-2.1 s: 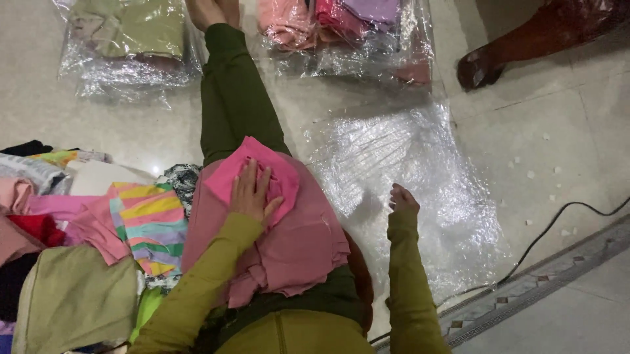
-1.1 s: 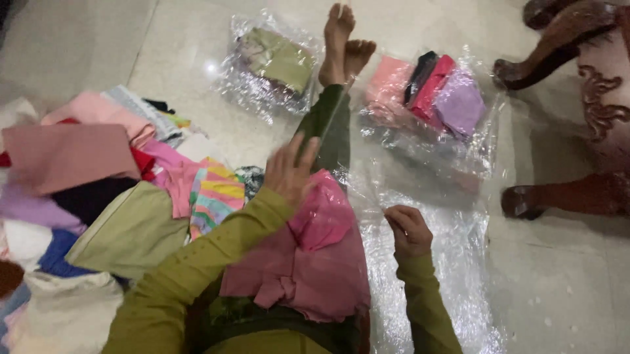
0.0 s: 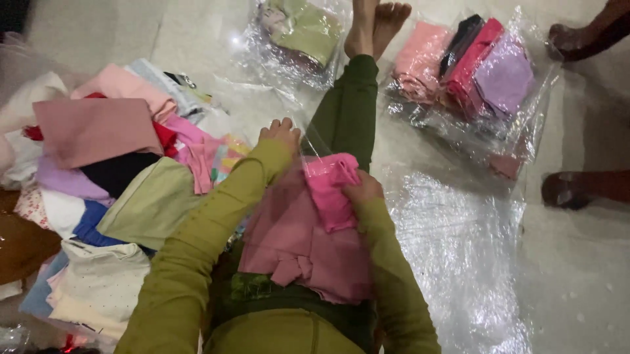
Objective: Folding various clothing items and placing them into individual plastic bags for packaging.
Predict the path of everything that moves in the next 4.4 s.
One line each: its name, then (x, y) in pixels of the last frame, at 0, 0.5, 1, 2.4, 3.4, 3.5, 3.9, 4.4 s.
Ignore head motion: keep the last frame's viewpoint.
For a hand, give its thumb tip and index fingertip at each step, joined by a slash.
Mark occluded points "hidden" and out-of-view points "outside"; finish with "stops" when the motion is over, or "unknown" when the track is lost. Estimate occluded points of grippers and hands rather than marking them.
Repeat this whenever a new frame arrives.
bright pink garment: (333, 189) (382, 179) (341, 198) (339, 144) (338, 184) (338, 185) (341, 189) (333, 197)
clear plastic bag: (266, 123) (288, 157) (302, 161) (329, 193) (327, 192) (326, 193) (323, 193) (322, 203)
left hand: (294, 147)/(294, 140) (307, 142)/(315, 130) (327, 155)/(333, 146) (276, 190)/(284, 177) (273, 186)/(274, 203) (271, 189)/(271, 203) (347, 181)/(348, 155) (334, 178)/(331, 163)
right hand: (340, 190)/(348, 177) (385, 203)/(393, 178) (350, 204)/(362, 183) (387, 207)/(390, 185) (402, 220)/(395, 238) (400, 215)/(397, 238) (390, 213)/(394, 234) (340, 170)/(346, 159)

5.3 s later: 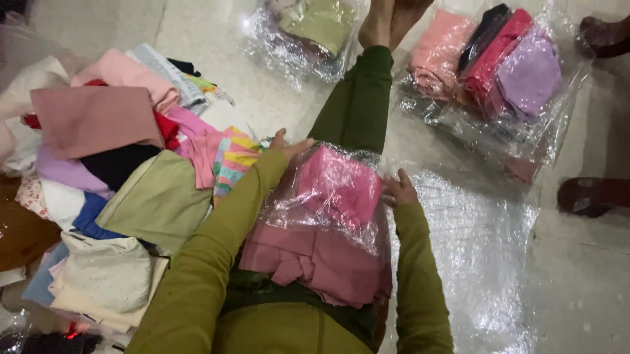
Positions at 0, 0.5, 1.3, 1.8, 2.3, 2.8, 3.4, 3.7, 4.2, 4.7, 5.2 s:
bright pink garment: (340, 186) (326, 166) (336, 38) stops
clear plastic bag: (329, 195) (323, 173) (323, 47) stops
dusty pink and black garment: (97, 126) (97, 126) (97, 126) (116, 141) (147, 135) (348, 192) (369, 209) (367, 214) (392, 246) (389, 245) (370, 211)
left hand: (312, 137)/(284, 130) (295, 142)/(287, 140) (345, 158)/(347, 144) (186, 151)/(145, 133) (159, 110)/(156, 114) (300, 141)/(307, 139) (315, 156)/(316, 164) (307, 177)/(306, 171) (389, 303)/(399, 247) (362, 209)/(367, 189) (340, 259)/(341, 247)
right hand: (382, 173)/(401, 168) (416, 178)/(421, 166) (327, 184)/(322, 181) (336, 190)/(331, 183) (345, 192)/(341, 184) (350, 193)/(368, 175) (427, 198)/(429, 195) (424, 215)/(425, 211) (370, 262)/(386, 220) (423, 242)/(416, 232) (419, 248)/(416, 232)

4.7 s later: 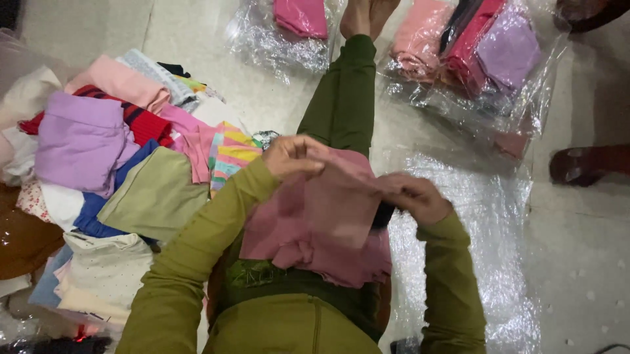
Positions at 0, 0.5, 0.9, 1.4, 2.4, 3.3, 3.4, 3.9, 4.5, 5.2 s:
dusty pink and black garment: (345, 197) (336, 175) stops
clear plastic bag: hidden hidden (451, 234) (449, 238) (414, 193) (355, 125) (340, 125) (335, 127) (307, 134) (274, 112)
left hand: (323, 169)/(328, 149) (312, 225)/(314, 214) (354, 215)/(364, 187) (352, 216)/(360, 190) (374, 181)/(376, 161) (289, 151)/(283, 149) (296, 158)/(290, 158) (310, 178)/(302, 175) (324, 188)/(326, 170) (262, 131)/(262, 103)
right hand: (386, 196)/(377, 187) (392, 209)/(388, 194) (435, 221)/(452, 230) (441, 245)/(444, 243) (368, 239)/(373, 224) (417, 205)/(427, 196) (406, 198)/(412, 186) (336, 181)/(334, 170) (311, 207)/(309, 199) (314, 199)/(296, 179)

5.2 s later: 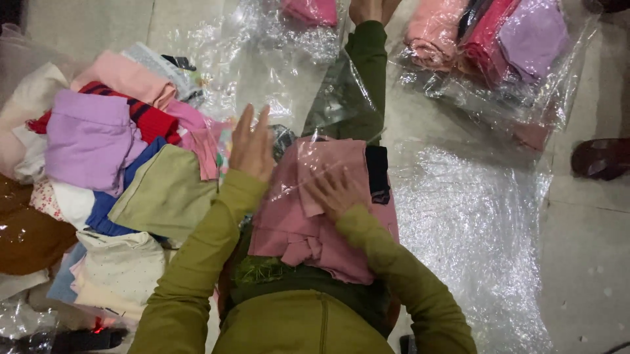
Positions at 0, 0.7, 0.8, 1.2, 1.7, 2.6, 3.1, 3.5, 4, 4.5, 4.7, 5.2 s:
dusty pink and black garment: (342, 176) (349, 202) (353, 206) (337, 174) (353, 115) (351, 119) (356, 124) (355, 170) (353, 171) (354, 176) (341, 175) (347, 171)
clear plastic bag: (281, 113) (298, 133) (302, 133) (337, 141) (351, 163) (339, 172) (342, 180) (336, 172) (340, 173) (337, 177) (332, 178) (337, 176)
left hand: (268, 133)/(268, 105) (335, 175)/(339, 150) (338, 185)/(343, 159) (353, 215)/(374, 195) (353, 238)/(374, 215) (274, 151)/(277, 142) (285, 177)/(294, 171) (276, 175)/(277, 182) (314, 170)/(318, 162) (362, 170)/(363, 157) (344, 155)/(337, 138) (334, 114)/(308, 107)
right hand: (321, 201)/(303, 181) (368, 194)/(369, 182) (364, 206)/(372, 181) (367, 187)/(382, 161) (373, 130)/(392, 118) (413, 169)/(408, 161) (401, 197)/(399, 188) (410, 209)/(401, 222) (398, 217)/(397, 230) (362, 149)/(368, 139) (351, 153)/(361, 137) (381, 131)/(371, 138)

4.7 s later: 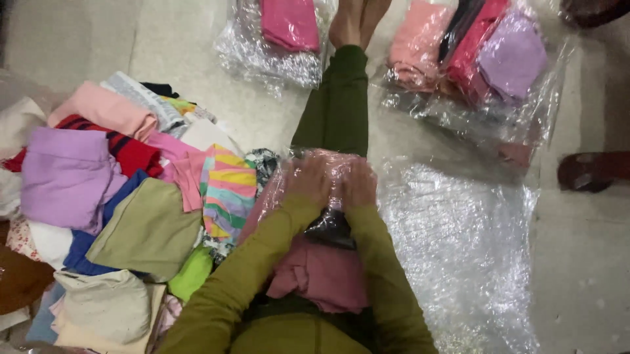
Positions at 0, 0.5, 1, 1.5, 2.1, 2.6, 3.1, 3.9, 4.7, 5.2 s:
dusty pink and black garment: (333, 197) (339, 191) (336, 202) (334, 200) (288, 13) (321, 11) stops
clear plastic bag: (325, 197) (330, 193) (329, 206) (325, 202) (288, 26) (306, 15) stops
lilac bunny sweatshirt: (69, 178) (69, 178) (69, 178) (69, 178) (69, 178) (69, 178) (64, 183) (341, 179) (339, 194) (374, 170)
left hand: (332, 183)/(325, 165) (321, 141)/(295, 134) (319, 169)/(280, 140) (292, 172)/(297, 173) (313, 81)/(315, 36) (239, 190)/(242, 183) (87, 185)/(89, 185) (279, 177)/(267, 156) (300, 179)/(294, 172) (293, 199)/(302, 189)
right hand: (341, 178)/(350, 160) (370, 155)/(360, 161) (374, 181)/(388, 176) (376, 171)/(383, 151) (309, 192)/(309, 175) (313, 195)/(307, 185) (321, 192)/(318, 179) (416, 168)/(421, 158) (390, 177)/(387, 167) (473, 217)/(469, 213)

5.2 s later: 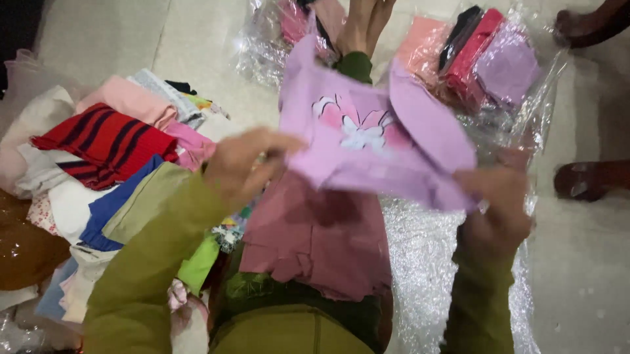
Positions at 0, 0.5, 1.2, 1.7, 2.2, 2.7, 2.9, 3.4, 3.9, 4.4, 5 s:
lilac bunny sweatshirt: (364, 133) (332, 196) (343, 196) (333, 202) (337, 197) (344, 192) (341, 197) (346, 174) (337, 164) (333, 150) (321, 158)
left hand: (288, 160)/(296, 149) (272, 187)/(268, 179) (298, 149)/(277, 128) (217, 151)/(215, 154) (344, 166)/(335, 150) (293, 216)/(306, 209) (290, 223)/(309, 219) (303, 165)/(302, 167) (340, 197)/(339, 164) (372, 201)/(378, 170) (313, 170)/(314, 171)
right hand: (458, 188)/(454, 184) (392, 213)/(391, 204) (366, 181)/(394, 167) (452, 209)/(439, 195) (365, 163)/(364, 153) (387, 234)/(383, 227) (384, 240)/(374, 236) (401, 186)/(394, 192) (375, 183)/(382, 188) (384, 185)/(399, 177) (363, 168)/(366, 157)

